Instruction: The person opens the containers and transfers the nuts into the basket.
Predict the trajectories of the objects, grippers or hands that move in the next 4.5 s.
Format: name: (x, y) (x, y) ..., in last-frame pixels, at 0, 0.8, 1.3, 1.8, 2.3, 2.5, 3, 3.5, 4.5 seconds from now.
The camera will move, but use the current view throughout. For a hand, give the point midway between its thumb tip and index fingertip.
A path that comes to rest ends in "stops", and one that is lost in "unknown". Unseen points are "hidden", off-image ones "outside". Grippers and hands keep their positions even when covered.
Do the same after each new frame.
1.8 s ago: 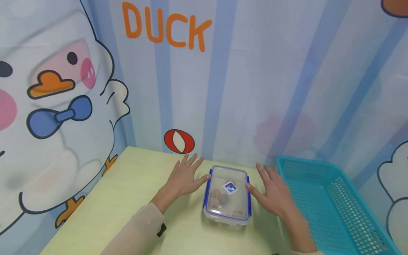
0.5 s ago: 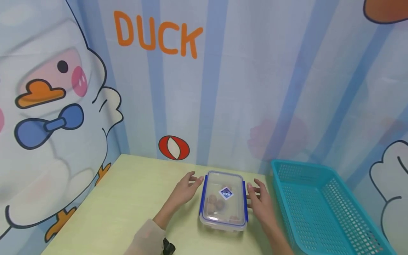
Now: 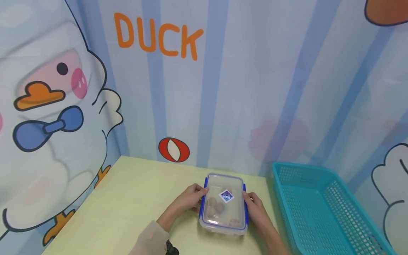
clear plastic lid with blue seal: (224, 201) (225, 201) (225, 201) (225, 202) (225, 202) (225, 202) (224, 202) (225, 202) (223, 193)

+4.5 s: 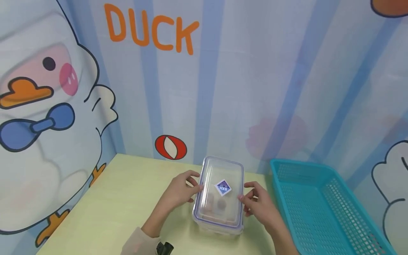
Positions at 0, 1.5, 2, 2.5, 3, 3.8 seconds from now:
clear plastic lid with blue seal: (220, 192) (155, 178) (150, 196) (151, 200) stops
left hand: (201, 178) (140, 166) (137, 182) (138, 186) unknown
right hand: (237, 185) (180, 176) (173, 191) (173, 202) (169, 198) (209, 184)

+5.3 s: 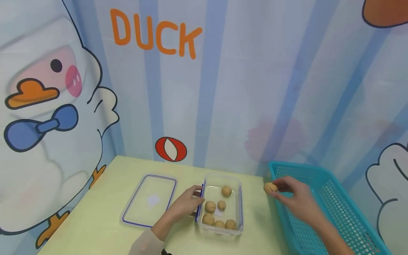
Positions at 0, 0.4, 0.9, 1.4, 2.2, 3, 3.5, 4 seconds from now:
walnut: (270, 188) (291, 194) (289, 206) (293, 219) stops
walnut: (210, 207) (210, 207) (210, 207) (210, 207) (210, 207) (214, 203) (255, 189) (289, 192)
right hand: (263, 183) (282, 190) (279, 199) (277, 186) (210, 192) (211, 194) (248, 183) (279, 183)

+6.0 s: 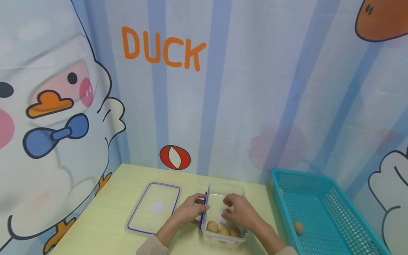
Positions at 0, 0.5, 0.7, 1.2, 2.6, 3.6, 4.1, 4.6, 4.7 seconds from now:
small walnut: (226, 212) (226, 212) (228, 210) (262, 194) (291, 209) (292, 215) stops
right hand: (221, 203) (222, 206) (224, 203) (254, 190) (281, 203) (273, 189) (230, 188) (224, 191) (226, 192)

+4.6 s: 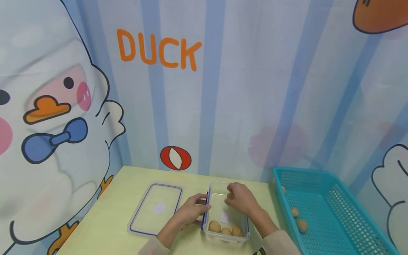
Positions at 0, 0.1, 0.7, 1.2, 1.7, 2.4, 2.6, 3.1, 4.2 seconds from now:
walnut: (230, 197) (230, 197) (227, 199) (240, 197) (281, 192) (293, 201) (293, 202) (293, 203) (299, 213)
right hand: (225, 191) (227, 192) (225, 194) (236, 192) (272, 187) (284, 193) (284, 195) (283, 196) (247, 196)

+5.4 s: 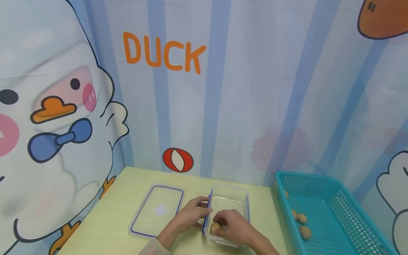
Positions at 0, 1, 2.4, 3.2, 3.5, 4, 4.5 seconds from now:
large walnut: (215, 229) (280, 191) (299, 221) (298, 225) stops
right hand: (212, 220) (271, 187) (290, 209) (239, 204) (227, 213) (222, 224) (223, 223)

